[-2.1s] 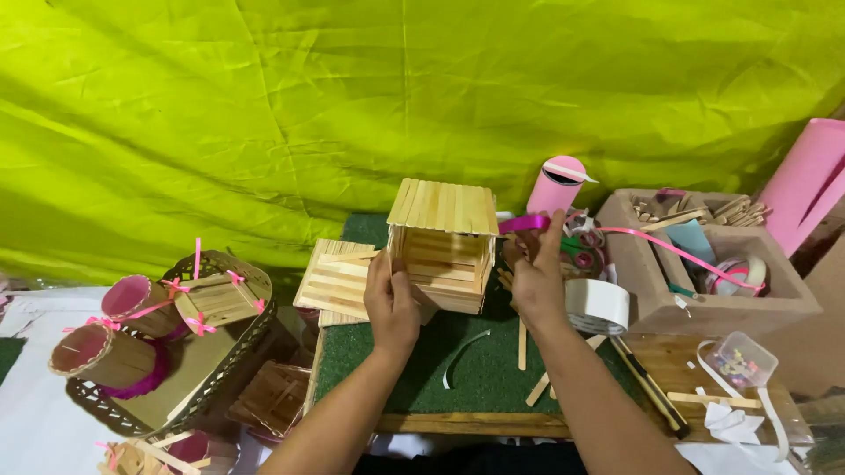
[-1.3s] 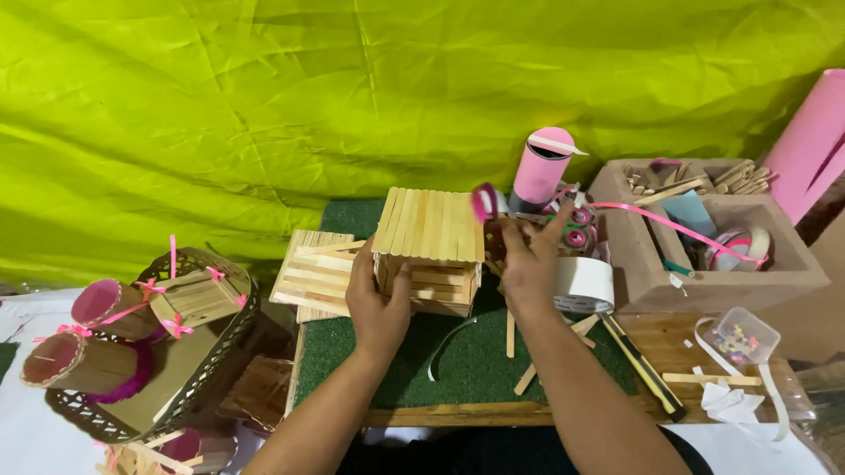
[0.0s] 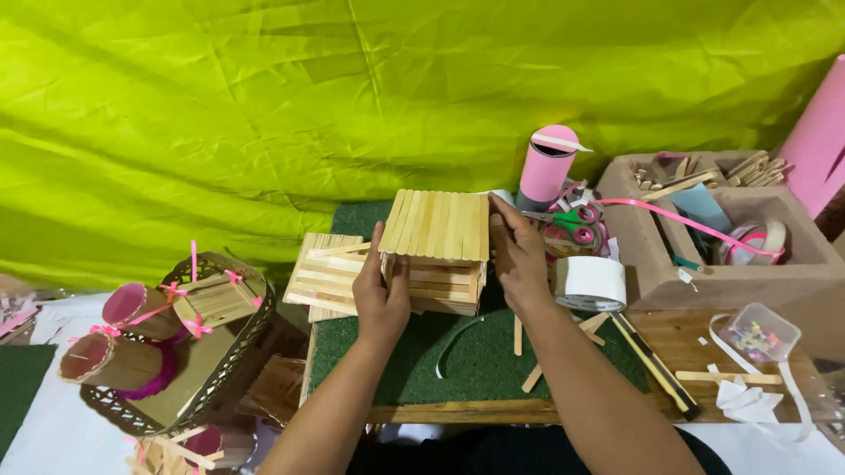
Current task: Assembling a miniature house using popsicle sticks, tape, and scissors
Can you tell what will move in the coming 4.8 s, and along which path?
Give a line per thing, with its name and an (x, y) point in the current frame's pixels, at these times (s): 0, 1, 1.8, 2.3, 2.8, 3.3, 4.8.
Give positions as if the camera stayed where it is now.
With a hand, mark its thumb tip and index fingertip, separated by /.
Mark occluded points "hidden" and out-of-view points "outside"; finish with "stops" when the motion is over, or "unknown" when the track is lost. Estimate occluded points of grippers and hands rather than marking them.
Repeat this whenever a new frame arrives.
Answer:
left hand: (400, 260)/(375, 223) (395, 265)/(402, 279) (395, 272)/(402, 265) (391, 266)/(402, 268) (391, 261)/(398, 281) (391, 260)/(396, 282) (393, 278)/(397, 242)
right hand: (494, 215)/(488, 192) (495, 213)/(490, 192) (499, 215)/(496, 194) (469, 282)/(492, 239) (468, 265)/(472, 254) (474, 262)/(473, 256) (401, 316)/(399, 302)

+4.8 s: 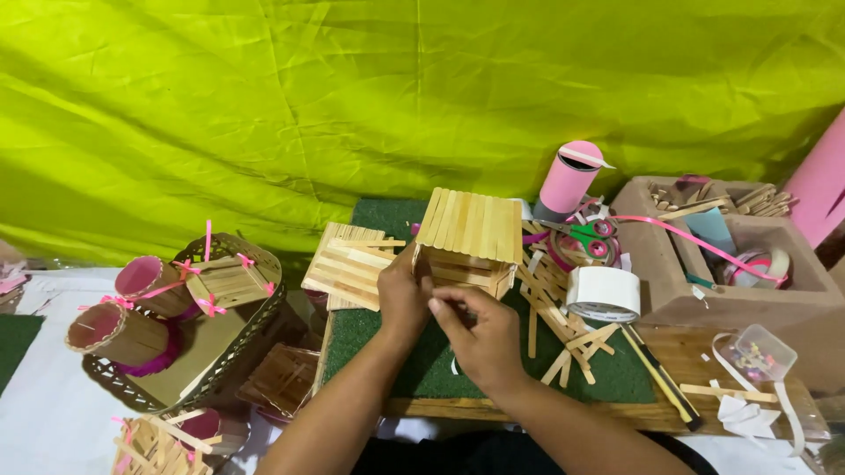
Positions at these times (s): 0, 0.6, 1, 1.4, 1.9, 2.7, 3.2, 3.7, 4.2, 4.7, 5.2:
left hand: (419, 273)/(427, 238) (422, 256)/(425, 229) (434, 260)/(424, 231) (433, 260)/(422, 231) (433, 268)/(424, 238) (442, 269)/(421, 240) (440, 267)/(422, 241) (435, 266)/(418, 238) (434, 268)/(417, 240) (426, 261)/(410, 235) (428, 263)/(407, 236)
right hand: (435, 309)/(433, 296) (414, 242)/(418, 266) (410, 246)/(424, 246) (415, 249)/(419, 256) (406, 250)/(418, 253) (419, 250)/(427, 263) (426, 251)/(427, 266) (412, 253)/(425, 262) (402, 249)/(421, 258) (408, 261)/(419, 263) (408, 263)/(425, 251)

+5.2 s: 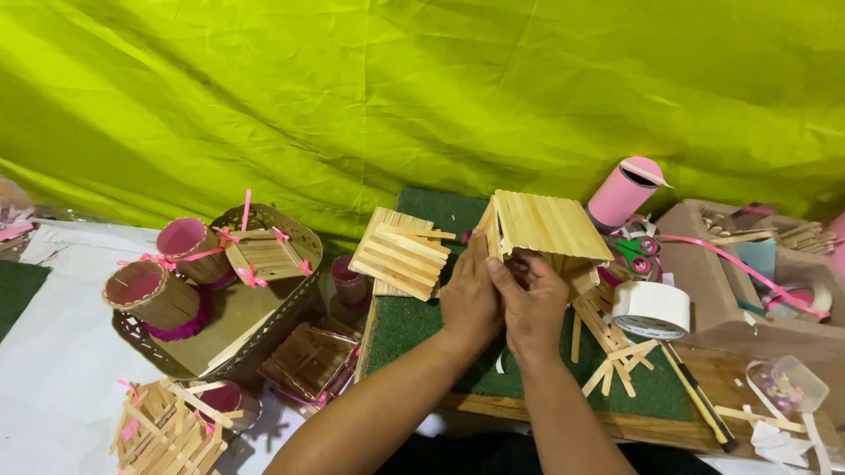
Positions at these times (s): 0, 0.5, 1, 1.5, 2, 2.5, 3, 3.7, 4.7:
popsicle stick house: (544, 244) (543, 251) (543, 256) (542, 257) (540, 260) (545, 258) (553, 256) (553, 256) (545, 264)
left hand: (498, 262)/(480, 231) (495, 289)/(477, 237) (510, 285)/(479, 237) (506, 290)/(482, 241) (499, 289)/(482, 240) (494, 284)/(485, 240) (518, 289)/(492, 222) (483, 277)/(466, 222) (503, 290)/(489, 247)
right hand: (489, 259)/(505, 249) (514, 314)/(522, 295) (650, 373)/(657, 361) (620, 384)/(621, 364) (586, 359)/(572, 299) (576, 331)/(573, 300) (635, 365)/(628, 345) (625, 376)/(627, 368) (541, 337)/(551, 291)

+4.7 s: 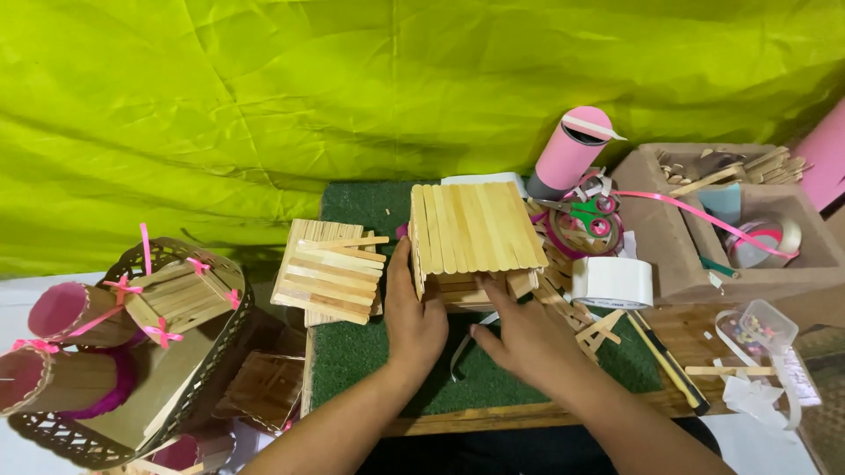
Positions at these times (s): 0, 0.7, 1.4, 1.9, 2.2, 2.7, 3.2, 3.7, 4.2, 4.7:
left hand: (431, 286)/(407, 242) (429, 280)/(402, 239) (428, 286)/(405, 241) (429, 281)/(404, 238) (427, 283)/(404, 240) (425, 286)/(403, 240) (426, 283)/(403, 240) (425, 279)/(402, 240) (432, 274)/(403, 237) (457, 318)/(390, 273)
right hand: (480, 330)/(486, 274) (481, 332)/(490, 278) (479, 328)/(495, 278) (494, 315)/(501, 276) (496, 306)/(499, 272) (495, 305)/(497, 270) (490, 317)/(496, 279) (481, 320)/(504, 275) (483, 329)/(501, 273) (636, 322)/(639, 298)

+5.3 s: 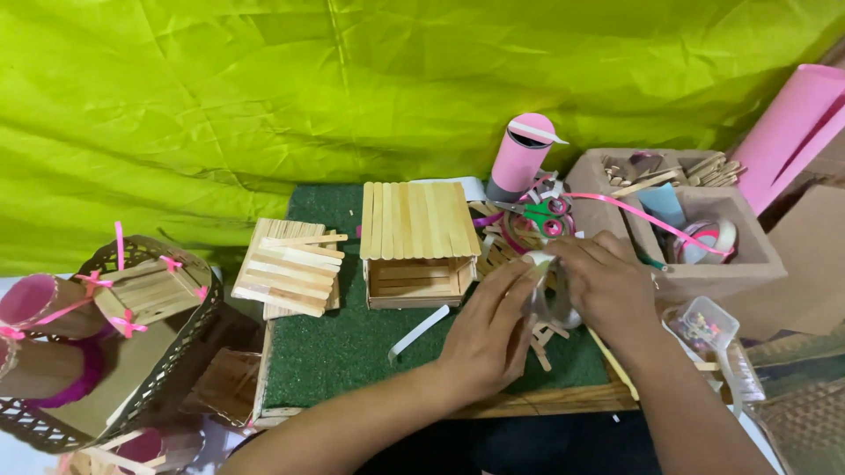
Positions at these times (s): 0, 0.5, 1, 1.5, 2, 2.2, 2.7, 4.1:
green-handled scissors: (537, 212) (537, 212) (537, 212) (537, 212) (530, 209) (528, 204) (580, 264) (552, 378)
left hand: (534, 318)/(535, 274) (526, 325)/(522, 311) (521, 314)/(518, 306) (520, 312)/(521, 305) (523, 318)/(519, 308) (523, 318)/(519, 310) (523, 314)/(522, 312) (514, 310)/(512, 303)
right hand: (565, 266)/(549, 245) (545, 273)/(529, 259) (541, 316)/(546, 292) (555, 295)/(553, 283) (546, 210)/(550, 196) (547, 206)/(548, 170) (576, 290)/(571, 255) (558, 402)/(537, 386)

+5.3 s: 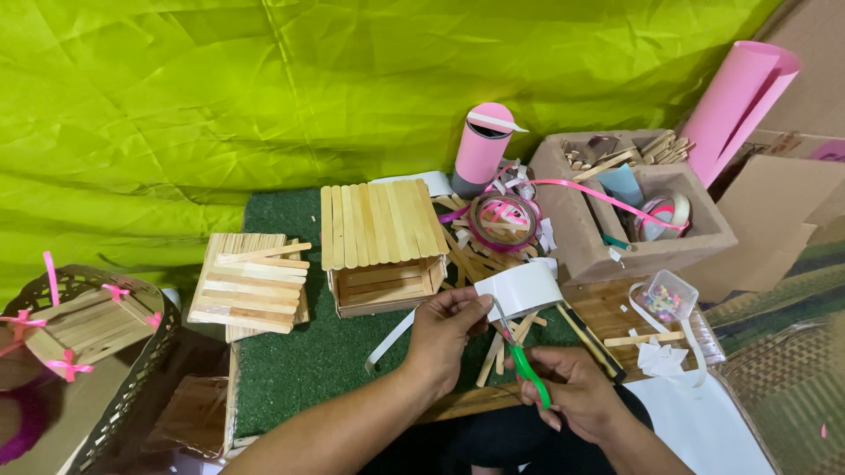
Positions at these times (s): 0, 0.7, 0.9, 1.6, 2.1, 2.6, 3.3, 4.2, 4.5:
wide white tape roll: (524, 288) (530, 294) (532, 296) (530, 293) (528, 291) (526, 292) (539, 302) (528, 293) (527, 291)
green-handled scissors: (518, 355) (522, 351) (522, 354) (516, 345) (515, 343) (514, 346) (528, 352) (517, 340) (514, 336)
left hand: (484, 302)/(482, 298) (487, 306)/(487, 304) (485, 309)/(487, 306) (487, 303)/(488, 306) (484, 303)/(486, 304) (484, 303)/(486, 304) (492, 311)/(495, 313) (485, 303)/(489, 308) (482, 305)/(488, 310)
right hand: (522, 384)/(507, 367) (543, 363)/(503, 371) (540, 366)/(502, 371) (531, 359)/(496, 354) (525, 365)/(497, 353) (514, 377)/(504, 369) (532, 370)/(516, 369) (530, 356)/(497, 353) (525, 350)/(496, 350)

